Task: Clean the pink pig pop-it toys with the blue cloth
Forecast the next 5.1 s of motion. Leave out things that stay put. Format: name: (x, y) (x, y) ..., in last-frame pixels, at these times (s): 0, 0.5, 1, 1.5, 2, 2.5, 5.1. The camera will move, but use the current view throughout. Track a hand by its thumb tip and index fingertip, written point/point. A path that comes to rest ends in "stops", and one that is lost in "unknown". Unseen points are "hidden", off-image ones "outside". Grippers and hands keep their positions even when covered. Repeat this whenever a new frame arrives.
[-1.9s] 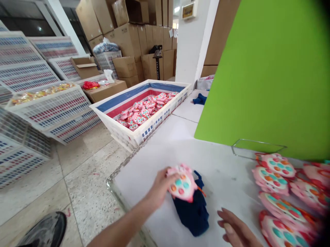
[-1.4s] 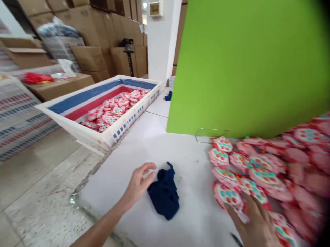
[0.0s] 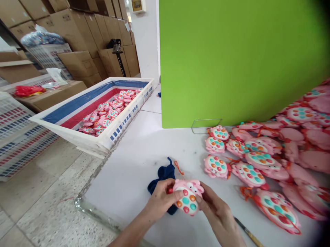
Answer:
pink pig pop-it toy: (187, 197) (185, 197) (182, 192) (175, 185) (163, 184) (167, 191) (192, 190)
left hand: (185, 191)/(183, 192) (183, 191)/(184, 186) (179, 186)/(179, 183) (167, 177)/(177, 186) (162, 186)/(180, 191) (160, 180)/(170, 183) (195, 195)/(193, 176)
right hand: (196, 194)/(192, 181) (192, 189)/(189, 180) (185, 193)/(187, 180) (194, 191)/(188, 182) (190, 193)/(185, 185) (170, 199)/(174, 176) (220, 196)/(216, 191)

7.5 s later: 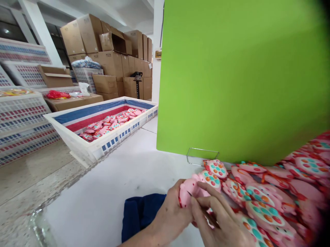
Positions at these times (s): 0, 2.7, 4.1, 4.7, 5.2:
blue cloth: (140, 214) (117, 243) (130, 229) stops
wooden-handled knife: (202, 209) outside stops
pink pig pop-it toy: (191, 194) hidden outside outside outside
right hand: (196, 200)/(195, 206) (112, 235)/(123, 217) outside/(162, 233) outside/(168, 241) outside/(170, 242)

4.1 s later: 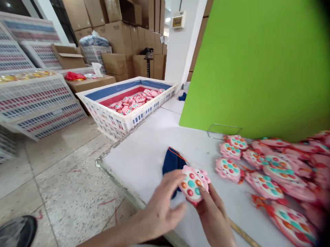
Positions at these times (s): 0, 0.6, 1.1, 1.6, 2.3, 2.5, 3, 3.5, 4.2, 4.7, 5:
pink pig pop-it toy: (194, 184) (192, 187) (188, 187) hidden hidden hidden hidden hidden hidden hidden hidden
pink pig pop-it toy: (228, 169) (228, 169) (228, 169) (225, 167) (203, 168) (204, 171) (202, 175) (198, 176) (174, 162) (171, 166) (165, 162)
left hand: (181, 199)/(186, 173) (195, 192)/(190, 179) (186, 173)/(182, 173) (184, 150)/(183, 148) (209, 170)/(204, 164) (209, 175)/(205, 165) (206, 173)/(202, 169) (204, 178)/(196, 164) (178, 168)/(192, 172) (178, 171)/(191, 174) (168, 166)/(178, 167)
right hand: (198, 185)/(197, 174) (206, 192)/(200, 180) (204, 195)/(202, 181) (234, 159)/(230, 160) (213, 177)/(215, 171) (214, 176)/(214, 166) (217, 177)/(209, 169) (215, 177)/(205, 168) (213, 178)/(208, 172) (192, 179)/(191, 169) (175, 186)/(172, 170)

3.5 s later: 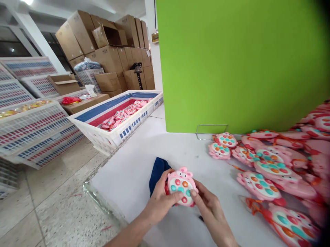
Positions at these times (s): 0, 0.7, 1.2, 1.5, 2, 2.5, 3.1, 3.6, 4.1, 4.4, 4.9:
pink pig pop-it toy: (181, 187) (155, 175) (150, 181) (146, 176) (112, 118) hidden hidden hidden hidden hidden hidden
pink pig pop-it toy: (289, 225) hidden hidden hidden (286, 222) (228, 192) (205, 191) (195, 205) (191, 187) (198, 193) (193, 188)
left hand: (182, 190)/(177, 174) (155, 182)/(170, 184) (154, 187)/(168, 188) (147, 182)/(156, 182) (140, 134)/(145, 136) (211, 214)/(208, 186) (206, 207)/(198, 172) (192, 207)/(191, 183) (183, 186)/(185, 173) (190, 187)/(190, 176) (192, 195)/(188, 178)
right hand: (191, 188)/(185, 178) (193, 188)/(193, 180) (175, 191)/(175, 180) (162, 201)/(157, 183) (270, 220)/(295, 210) (241, 191)/(227, 183) (221, 180)/(205, 176) (241, 184)/(222, 174) unknown

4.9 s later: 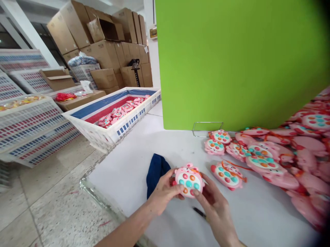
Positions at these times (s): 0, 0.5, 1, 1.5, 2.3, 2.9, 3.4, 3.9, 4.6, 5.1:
pink pig pop-it toy: (188, 181) (183, 190) (183, 190) (183, 188) hidden hidden hidden hidden hidden hidden
pink pig pop-it toy: (228, 174) (228, 174) (228, 174) (228, 174) (223, 173) (197, 182) (198, 182) (190, 181) (192, 185) (143, 129)
left hand: (188, 188)/(184, 172) (188, 205)/(181, 175) (181, 186)/(180, 175) (187, 199)/(180, 174) (182, 168)/(180, 166) (197, 184)/(195, 170) (199, 191)/(194, 170) (195, 192)/(187, 170) (187, 177)/(191, 173) (142, 133)/(143, 131)
right hand: (195, 187)/(199, 173) (226, 181)/(231, 170) (191, 192)/(187, 177) (191, 188)/(189, 177) (218, 177)/(227, 165) (246, 179)/(246, 175) (204, 184)/(200, 176) (205, 187)/(200, 177) (198, 184)/(197, 189) (219, 178)/(221, 174)

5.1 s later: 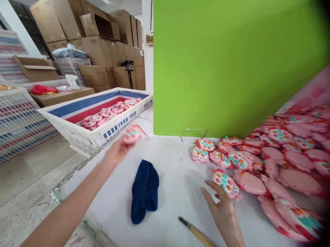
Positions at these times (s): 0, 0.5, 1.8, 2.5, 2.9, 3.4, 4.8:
pink pig pop-it toy: (200, 155) (196, 154) (181, 184) (180, 183) (180, 185) (122, 116) hidden
pink pig pop-it toy: (225, 183) (225, 183) (225, 183) (225, 183) (225, 183) (222, 182) (185, 183)
left hand: (131, 138)/(132, 137) (159, 164)/(159, 164) (180, 183)/(180, 175) (177, 178)/(181, 176) (183, 192)/(181, 179) (125, 124)/(133, 125) (185, 186)/(184, 175)
right hand: (204, 186)/(205, 181) (198, 153)/(196, 154) (188, 182)/(187, 174) (184, 183)/(185, 177) (186, 181)/(184, 180) (219, 184)/(231, 179) (197, 190)/(197, 182)

